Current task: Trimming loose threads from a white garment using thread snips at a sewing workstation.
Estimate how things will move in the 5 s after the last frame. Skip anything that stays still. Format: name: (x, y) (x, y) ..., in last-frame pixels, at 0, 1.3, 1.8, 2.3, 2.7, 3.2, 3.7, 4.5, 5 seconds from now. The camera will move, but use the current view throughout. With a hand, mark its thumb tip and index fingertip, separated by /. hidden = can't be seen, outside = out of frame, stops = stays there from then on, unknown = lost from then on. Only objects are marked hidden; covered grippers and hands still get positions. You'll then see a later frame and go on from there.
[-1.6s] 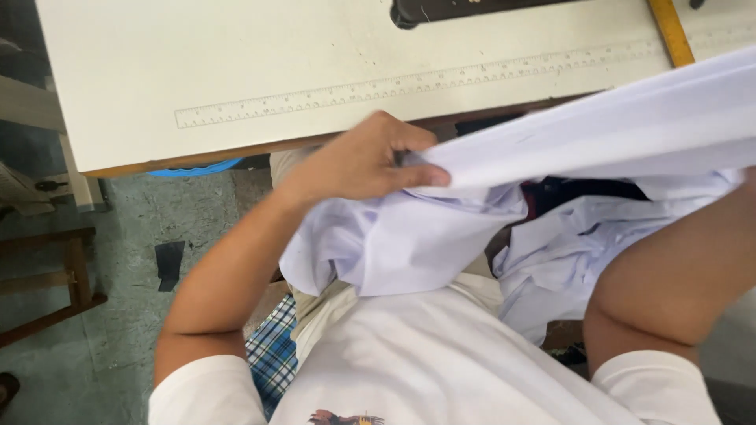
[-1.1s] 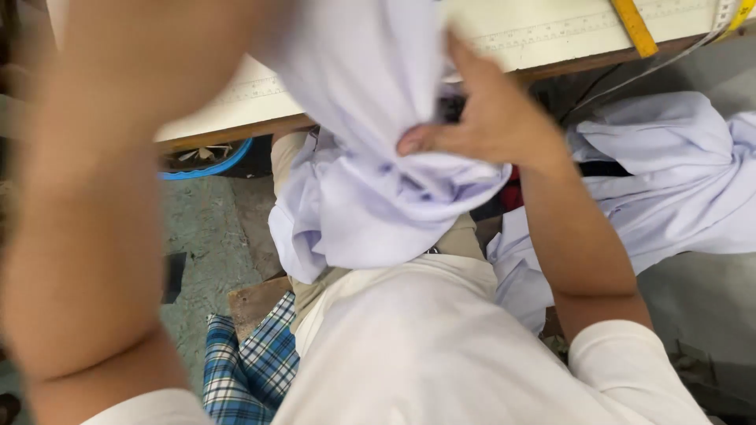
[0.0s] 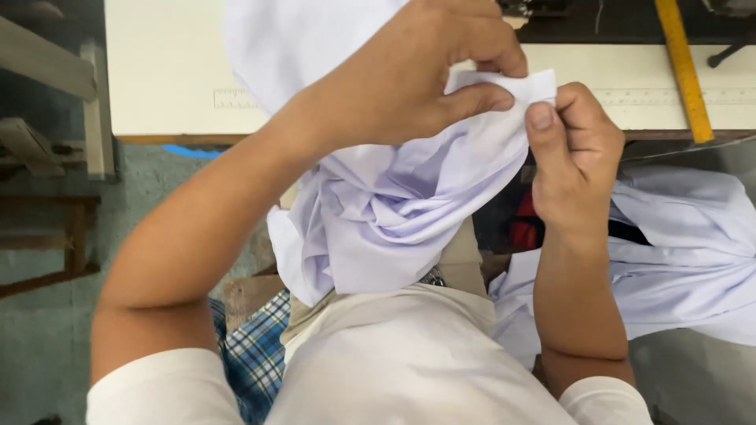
white shirt garment: (390, 177) outside (390, 227) (375, 201) (379, 189) (369, 201) (372, 201) (373, 183) (373, 186)
black thread snips: hidden (529, 11) (529, 11) (529, 11) (529, 11) (526, 58) (524, 102) (405, 169) (406, 171)
right hand: (525, 110)/(520, 115) (247, 193)/(146, 92) (467, 169)/(461, 99) (412, 132)/(418, 133) (418, 126)/(420, 124) (443, 162)/(465, 94) (548, 102)/(530, 127) (406, 191)/(413, 191) (409, 191)/(415, 191)

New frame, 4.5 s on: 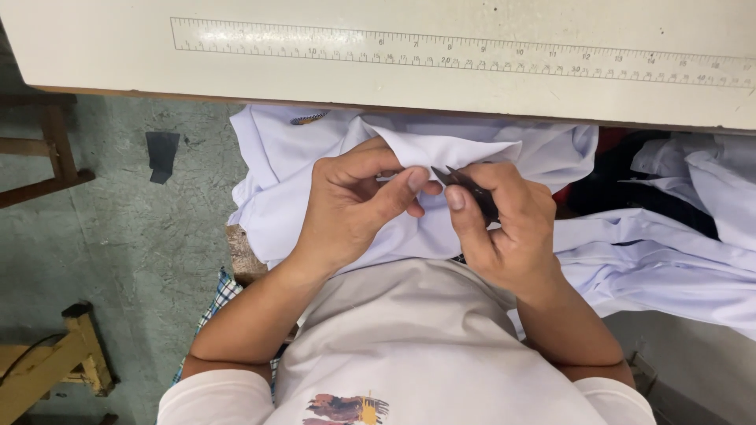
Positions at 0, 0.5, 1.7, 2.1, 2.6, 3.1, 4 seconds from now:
white shirt garment: (413, 183) (412, 186) (414, 194) (408, 211) (416, 208) (420, 207) (421, 204)
black thread snips: (470, 191) (473, 198) (489, 214) (525, 156) (504, 166) (510, 213) (500, 222)
left hand: (424, 176)/(432, 178) (429, 184)/(436, 180) (437, 217)/(405, 200) (439, 185)/(446, 186) (447, 182)/(437, 156) (440, 175)/(444, 177) (442, 186)/(445, 187)
right hand: (455, 190)/(463, 186) (460, 192)/(467, 189) (450, 198)/(460, 185) (478, 157)/(492, 174) (458, 171)/(487, 183) (471, 195)/(490, 172) (470, 197)/(481, 182)

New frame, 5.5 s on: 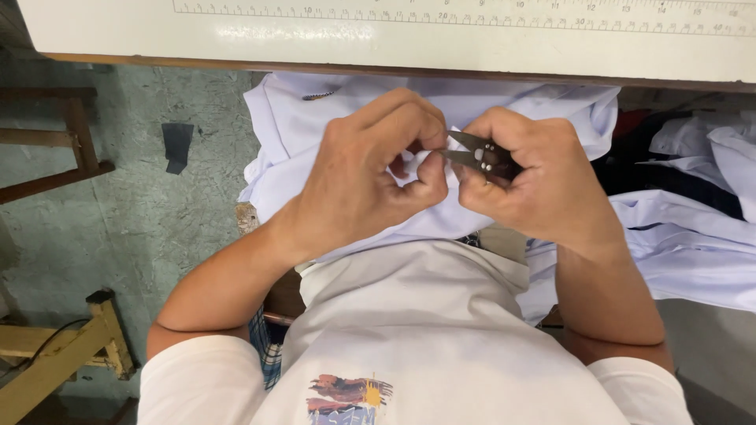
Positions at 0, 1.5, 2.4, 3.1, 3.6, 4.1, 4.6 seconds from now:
black thread snips: (484, 156) (512, 182) (504, 182) (507, 182) (506, 182) (500, 181) (547, 169)
left hand: (429, 153)/(432, 151) (444, 153)/(450, 163) (451, 157)/(456, 161) (455, 155)/(456, 156) (452, 155)/(457, 158) (459, 159)/(464, 164) (458, 163)/(459, 165)
right hand: (469, 171)/(472, 159) (493, 170)/(496, 162) (487, 174)/(497, 161) (490, 176)/(498, 160) (491, 176)/(498, 160) (489, 171)/(500, 162) (482, 183)/(503, 135)

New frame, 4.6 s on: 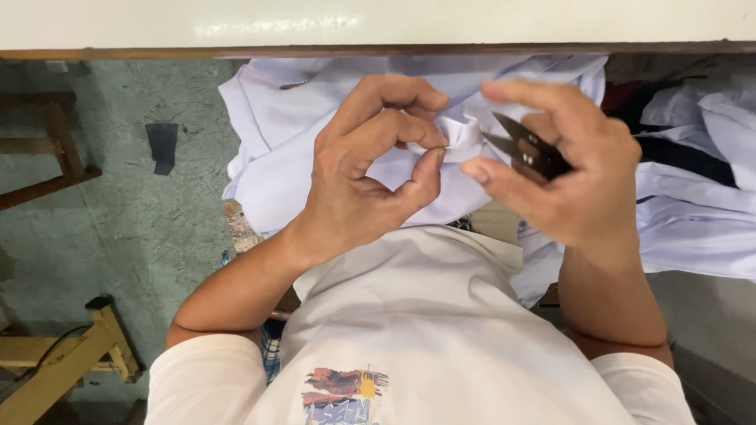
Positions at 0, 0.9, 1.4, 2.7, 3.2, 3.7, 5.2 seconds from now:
white shirt garment: (413, 148) (406, 162) (405, 158) (395, 167) (385, 147) (330, 153) (384, 134)
black thread snips: (527, 148) (519, 133) (524, 152) (540, 51) (557, 93) (476, 137) (479, 162)
left hand: (434, 147)/(434, 149) (443, 142)/(455, 127) (442, 133)/(449, 57) (468, 98)/(440, 113) (426, 68)/(429, 84) (388, 96)/(400, 122) (423, 120)/(421, 141)
right hand: (462, 166)/(480, 115) (472, 141)/(477, 135) (469, 147)/(479, 124) (484, 72)/(493, 71) (514, 79)/(523, 77) (448, 131)/(454, 136) (456, 156)/(462, 155)

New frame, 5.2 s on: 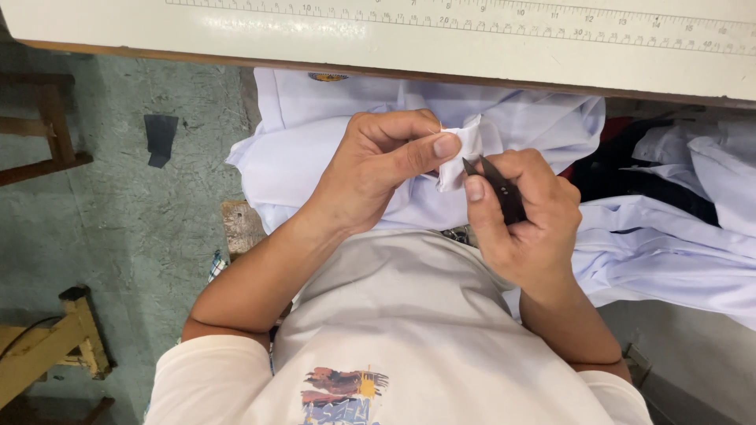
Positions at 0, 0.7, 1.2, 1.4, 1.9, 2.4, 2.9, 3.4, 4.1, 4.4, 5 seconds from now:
black thread snips: (497, 187) (497, 188) (496, 187) (496, 187) (520, 170) (481, 205) (502, 195) (491, 193) stops
left hand: (454, 145)/(448, 163) (453, 146)/(446, 167) (455, 145)/(451, 165) (455, 146)/(452, 165) (457, 186)/(451, 181) (434, 183)/(417, 189) (441, 176)/(435, 172) (447, 182)/(436, 178) stops
right hand: (476, 179)/(481, 178) (475, 178)/(483, 183) (474, 177)/(480, 184) (474, 177)/(481, 185) (470, 185)/(478, 132) (474, 173)/(460, 161) (474, 187)/(485, 182) (464, 185)/(479, 185) stops

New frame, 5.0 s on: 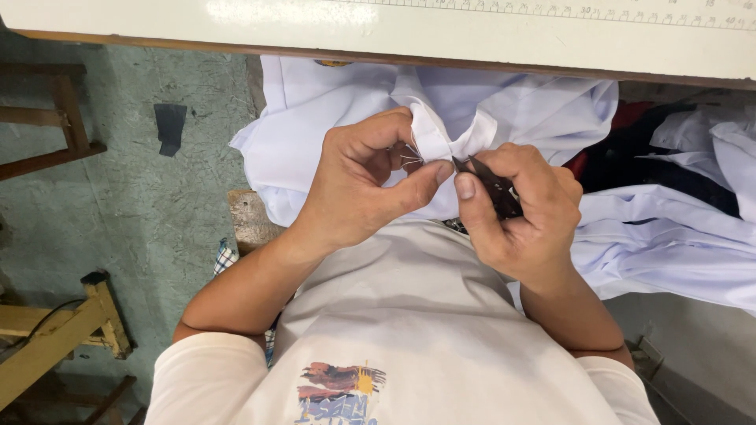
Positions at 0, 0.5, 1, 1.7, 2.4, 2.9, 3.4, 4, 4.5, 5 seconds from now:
white shirt garment: (419, 142) (422, 141) (425, 142) (428, 146) (427, 146) (430, 146) (435, 143) (428, 140) (393, 151) (398, 145)
black thread snips: (490, 183) (493, 184) (494, 182) (498, 186) (496, 187) (501, 188) (503, 185) (535, 152) (495, 138) (534, 171)
left hand: (448, 169)/(433, 168) (450, 169)/(438, 167) (451, 169)/(436, 171) (458, 174)/(447, 172) (457, 171)/(449, 170) (462, 171)/(438, 181) (466, 169)/(445, 178) (460, 150)/(446, 151) (432, 156)/(420, 149) (448, 149)/(430, 156)
right hand: (466, 176)/(477, 173) (468, 177)/(479, 175) (472, 171)/(481, 173) (471, 178)/(482, 177) (472, 179)/(480, 184) (479, 178)/(488, 179) (481, 175)/(487, 178) (521, 149)/(524, 137) (452, 151)/(477, 112) (500, 171)/(506, 124)

